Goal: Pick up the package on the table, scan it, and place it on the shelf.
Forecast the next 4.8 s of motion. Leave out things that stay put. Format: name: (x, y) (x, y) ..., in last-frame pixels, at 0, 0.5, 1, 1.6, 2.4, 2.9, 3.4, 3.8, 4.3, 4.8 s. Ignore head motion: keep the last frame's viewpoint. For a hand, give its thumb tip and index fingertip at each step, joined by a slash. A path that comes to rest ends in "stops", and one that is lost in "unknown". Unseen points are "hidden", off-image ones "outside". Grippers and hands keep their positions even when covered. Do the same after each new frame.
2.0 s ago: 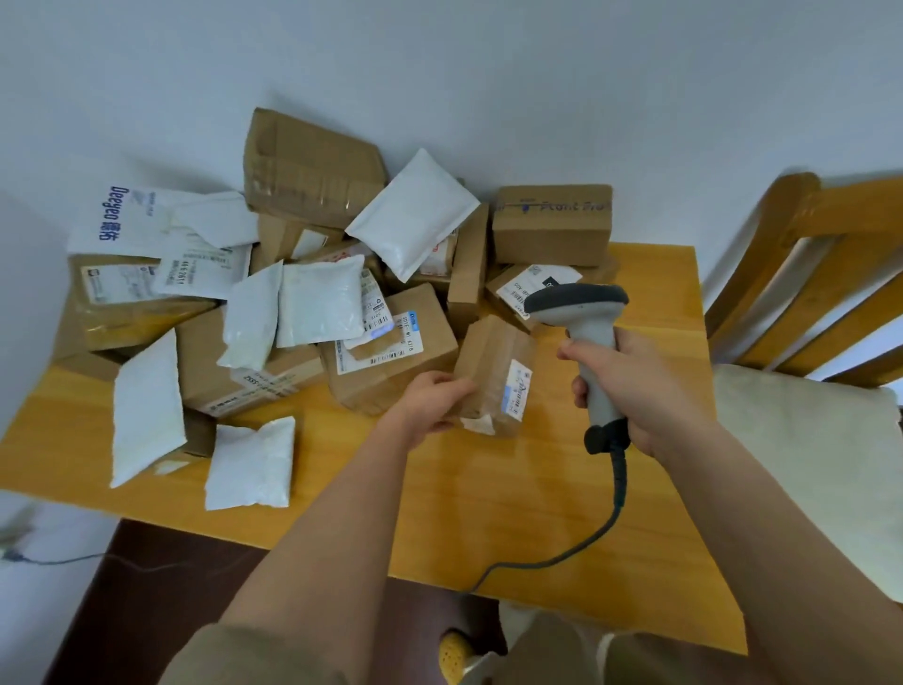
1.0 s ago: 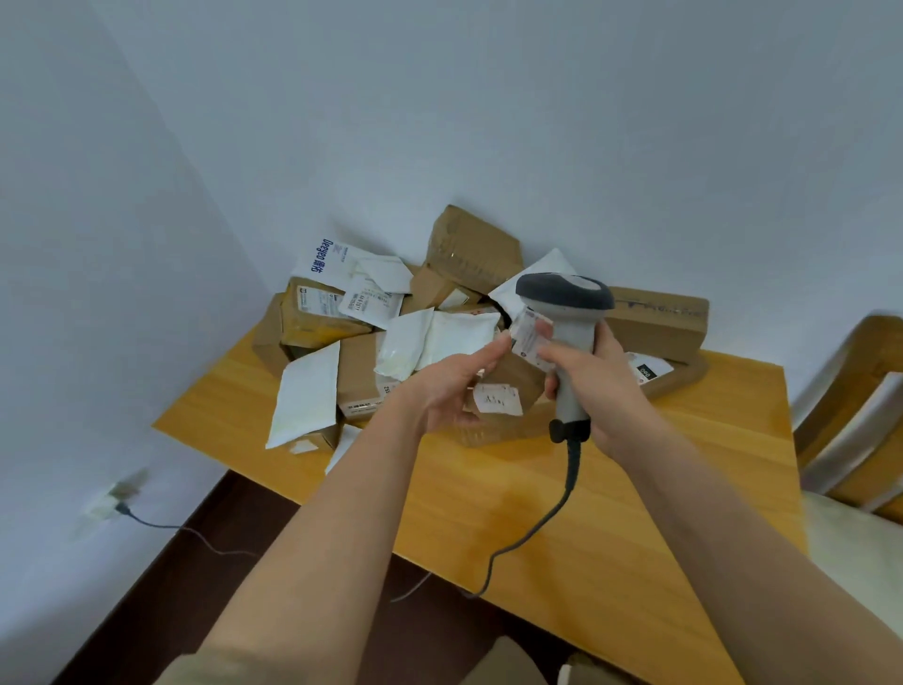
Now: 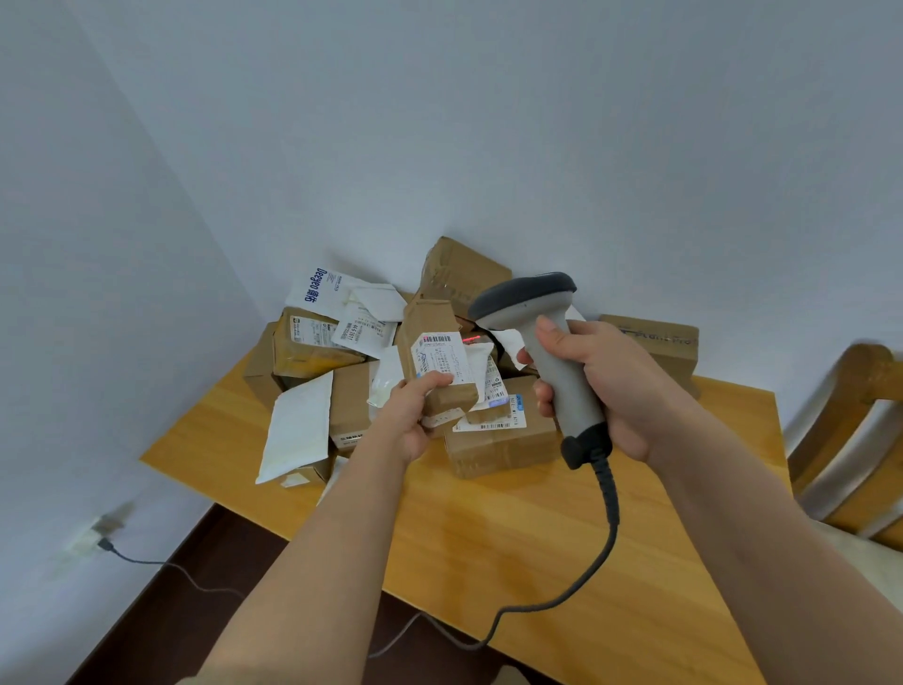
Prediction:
gray corded barcode scanner: (553, 353) (553, 347) (536, 370) (510, 521) outside hidden hidden outside outside hidden
small cardboard box with blue-and-white label: (435, 359) (429, 362) (411, 377) (375, 459) outside hidden hidden outside outside hidden
left hand: (456, 381)/(436, 378) (458, 376)/(431, 378) (440, 402)/(385, 393) (387, 507)/(329, 441) outside unknown
right hand: (525, 320)/(517, 336) (530, 305)/(514, 327) (509, 327)/(497, 350) (470, 497)/(468, 507) outside unknown

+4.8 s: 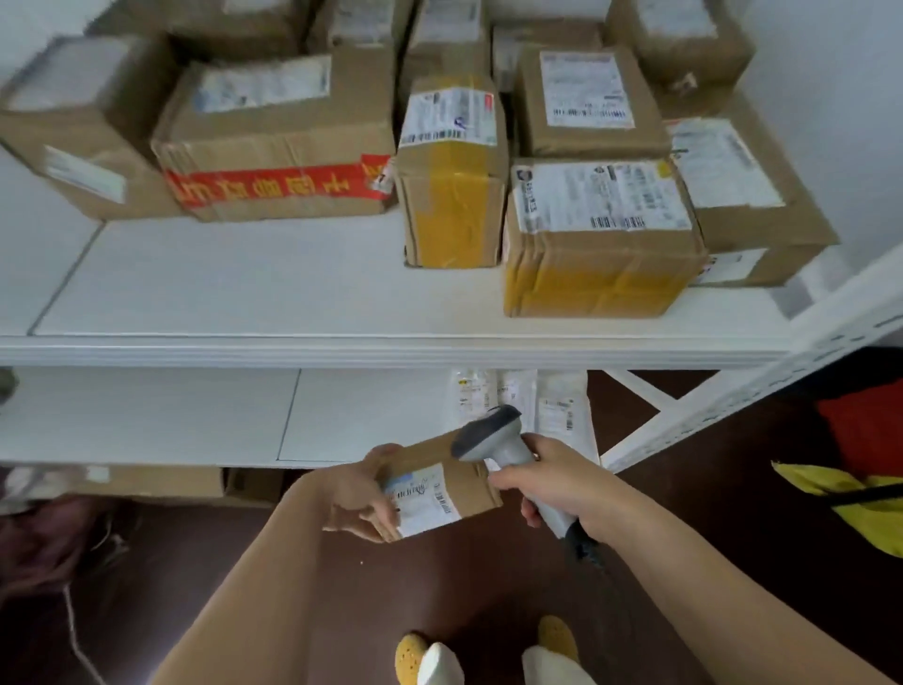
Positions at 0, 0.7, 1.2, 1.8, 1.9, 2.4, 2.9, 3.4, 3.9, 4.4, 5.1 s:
gray corded barcode scanner: (519, 463) (224, 415) (309, 208) (32, 194) (10, 186) (62, 186) (111, 182) hidden hidden hidden hidden
small cardboard box with blue-and-white label: (435, 484) (67, 455) (166, 272) outside outside (58, 231) outside hidden hidden hidden hidden
left hand: (389, 538)/(412, 459) (32, 460)/(134, 352) (115, 286)/(123, 200) outside outside (17, 230)/(42, 245) (33, 167)/(30, 163) outside outside outside outside
right hand: (492, 478)/(495, 457) (141, 441)/(181, 408) (245, 207)/(267, 190) outside outside (16, 187)/(45, 170) (18, 172)/(88, 149) unknown

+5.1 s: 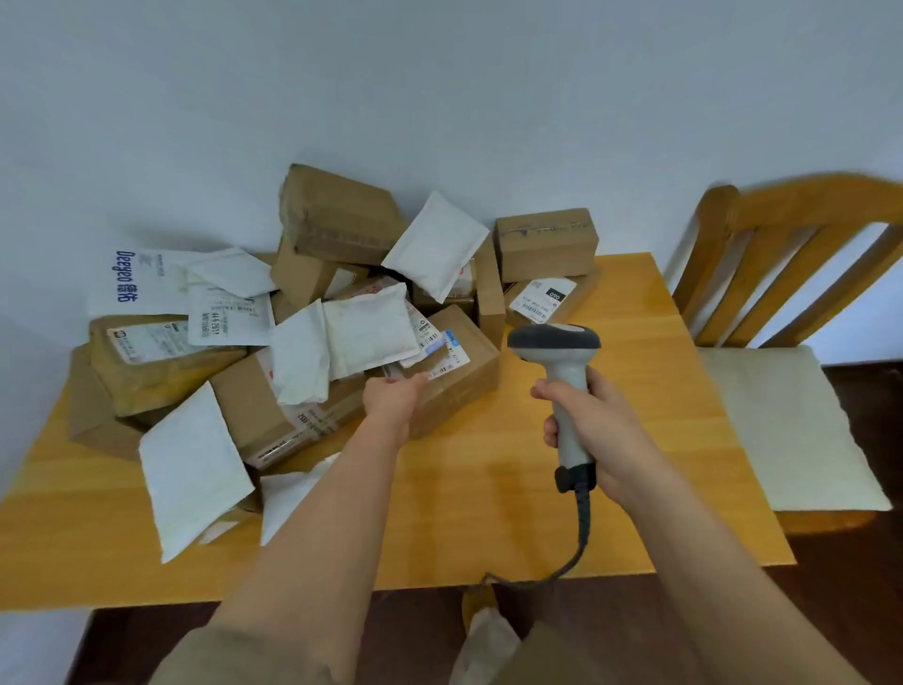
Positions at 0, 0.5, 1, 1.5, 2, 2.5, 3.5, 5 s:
gray corded barcode scanner: (566, 391) (531, 341) (512, 332) (500, 340) (530, 306) (550, 306) (572, 244) outside
small flat box with full-face label: (422, 340) (422, 340) (448, 360) (435, 364) (458, 361) (481, 283) (458, 307) hidden
white padded mailer: (370, 329) (381, 322) (406, 331) (402, 332) (416, 340) stops
left hand: (430, 373)/(405, 384) (427, 350)/(406, 358) (420, 371)/(425, 378) (424, 362)/(425, 370) (418, 351)/(428, 346) (482, 311)/(466, 318) (450, 324)/(451, 324) outside
right hand: (534, 377)/(539, 370) (506, 333)/(510, 328) (488, 331)/(490, 320) (471, 346)/(480, 329) (495, 316)/(508, 294) (514, 296)/(532, 293) (542, 210)/(535, 241) outside

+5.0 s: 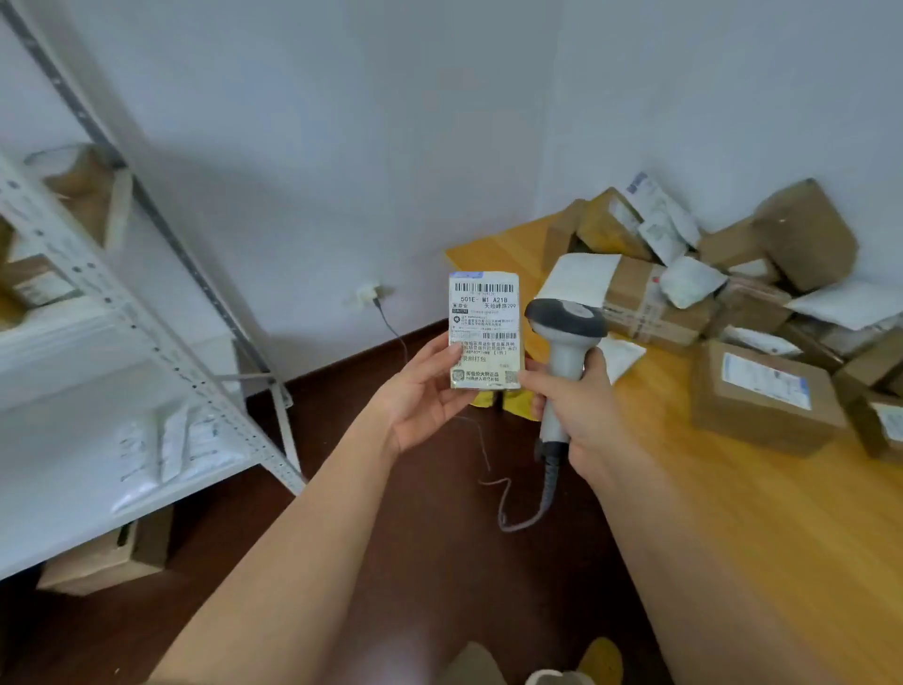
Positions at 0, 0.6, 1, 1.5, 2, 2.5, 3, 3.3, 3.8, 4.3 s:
gray corded barcode scanner: (564, 364) (95, 410) outside outside outside outside (94, 277) (368, 285) (747, 389) (856, 385)
small flat box with full-face label: (484, 331) outside outside outside outside outside outside hidden hidden hidden
left hand: (463, 348)/(472, 335) outside/(14, 440) outside outside outside outside (133, 330)/(133, 322) (340, 314)/(334, 306) (635, 377)/(636, 369) (741, 352)/(717, 364)
right hand: (516, 375)/(550, 346) (44, 436)/(69, 401) outside outside outside outside (54, 291)/(82, 273) (335, 282)/(352, 277) (715, 369)/(727, 367) (828, 365)/(843, 367)

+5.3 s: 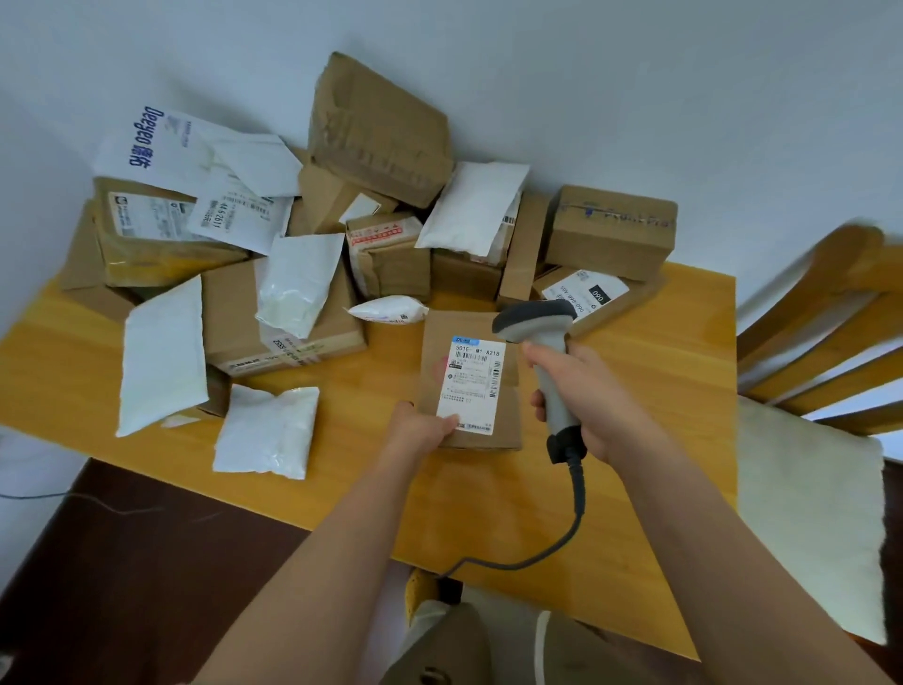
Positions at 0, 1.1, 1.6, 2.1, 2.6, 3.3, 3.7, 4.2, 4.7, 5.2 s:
gray corded barcode scanner: (549, 364) (593, 379) (532, 421) (487, 658) outside hidden hidden hidden hidden hidden
medium cardboard box with white label and red mark: (471, 381) (481, 338) (405, 300) (333, 380) outside hidden hidden hidden hidden hidden
left hand: (460, 416)/(425, 412) (467, 390)/(455, 389) (402, 357)/(387, 363) (343, 427)/(314, 425) outside unknown
right hand: (520, 344)/(522, 353) (554, 331)/(549, 350) (471, 357)/(468, 391) (387, 631)/(397, 589) outside unknown

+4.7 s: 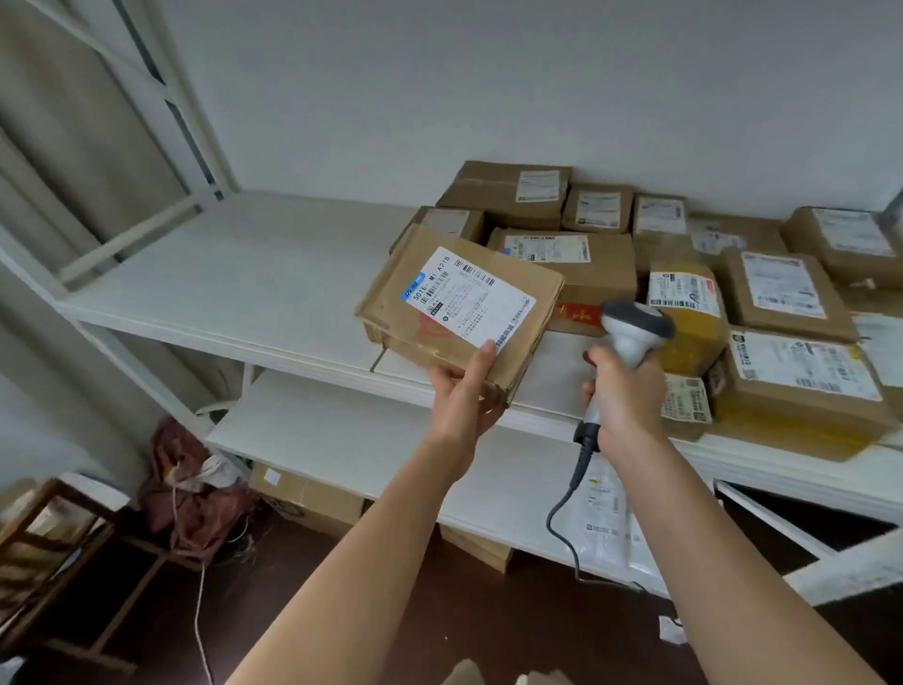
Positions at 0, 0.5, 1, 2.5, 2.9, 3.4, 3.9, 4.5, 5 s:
gray corded barcode scanner: (624, 357) (650, 373) (664, 383) (672, 388) outside hidden hidden hidden hidden
medium cardboard box with white label and red mark: (460, 308) (525, 326) (504, 335) (523, 339) (523, 339) hidden hidden hidden hidden
left hand: (495, 346)/(477, 359) (553, 365)/(541, 379) (527, 343)/(498, 382) (436, 310)/(441, 326) (805, 385)/(794, 374) outside unknown
right hand: (596, 346)/(611, 341) (628, 365)/(638, 355) (631, 372)/(642, 369) (636, 369)/(657, 364) outside unknown

